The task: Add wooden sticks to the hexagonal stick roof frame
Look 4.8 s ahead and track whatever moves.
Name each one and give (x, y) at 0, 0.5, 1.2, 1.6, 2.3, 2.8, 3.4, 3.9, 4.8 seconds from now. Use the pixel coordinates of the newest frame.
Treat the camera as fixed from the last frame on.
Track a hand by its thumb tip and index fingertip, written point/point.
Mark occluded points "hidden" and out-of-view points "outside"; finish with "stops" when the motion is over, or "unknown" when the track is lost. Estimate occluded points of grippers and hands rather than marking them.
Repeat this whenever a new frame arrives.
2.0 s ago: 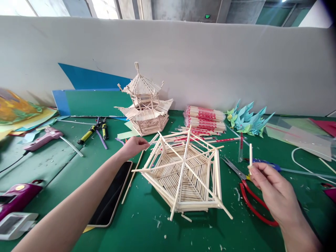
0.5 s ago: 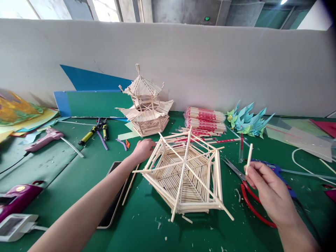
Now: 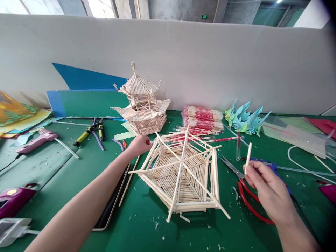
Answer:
short wooden stick: (248, 158) (233, 168) (201, 173) (201, 174) (232, 164) (228, 191) hidden hidden hidden
wooden stick: hidden (168, 160) (198, 172) (198, 173) (187, 165) (189, 182) (191, 200) stops
left hand: (155, 140)/(154, 137) (171, 180)/(165, 184) (208, 188)/(197, 194) (208, 191)/(198, 197) (185, 190)/(182, 196) (184, 200)/(186, 209) (180, 218)/(185, 204) (175, 215)/(183, 204) (178, 212)/(185, 204)
right hand: (246, 167)/(244, 171) (230, 179)/(229, 186) (202, 191)/(208, 202) (203, 192)/(210, 204) (234, 175)/(239, 183) (240, 185)/(235, 181) (206, 203)/(202, 207) stops

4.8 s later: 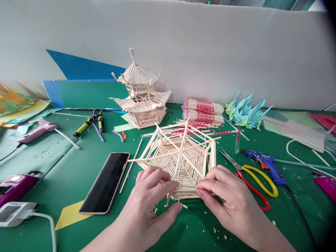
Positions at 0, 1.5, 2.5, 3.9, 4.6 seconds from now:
wooden stick: (187, 188) (195, 189) (193, 190) (193, 188) (201, 188)
left hand: (176, 197)/(183, 190) (180, 188)/(185, 197) (178, 191)/(184, 193) (176, 187)/(182, 198) (190, 187)/(192, 199)
right hand: (202, 188)/(197, 192) (212, 193)/(207, 190) (212, 193)/(206, 191) (212, 192)/(207, 192) (212, 191)/(208, 186)

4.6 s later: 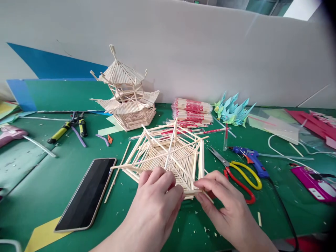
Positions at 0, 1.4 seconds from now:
right hand: (200, 193)/(195, 188) (205, 194)/(202, 194)

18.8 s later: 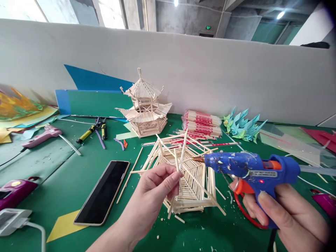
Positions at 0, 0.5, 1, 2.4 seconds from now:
wooden stick: (177, 168) (182, 169) (163, 168) (185, 189)
blue hot glue gun: (255, 175) (243, 168) (267, 174) (250, 180)
left hand: (182, 173)/(181, 183) (188, 172)/(187, 184) (160, 177)/(164, 182) (166, 184)/(177, 182)
right hand: (257, 195)/(243, 189) (243, 188)/(233, 184) (268, 184)/(267, 189) (202, 199)/(202, 210)

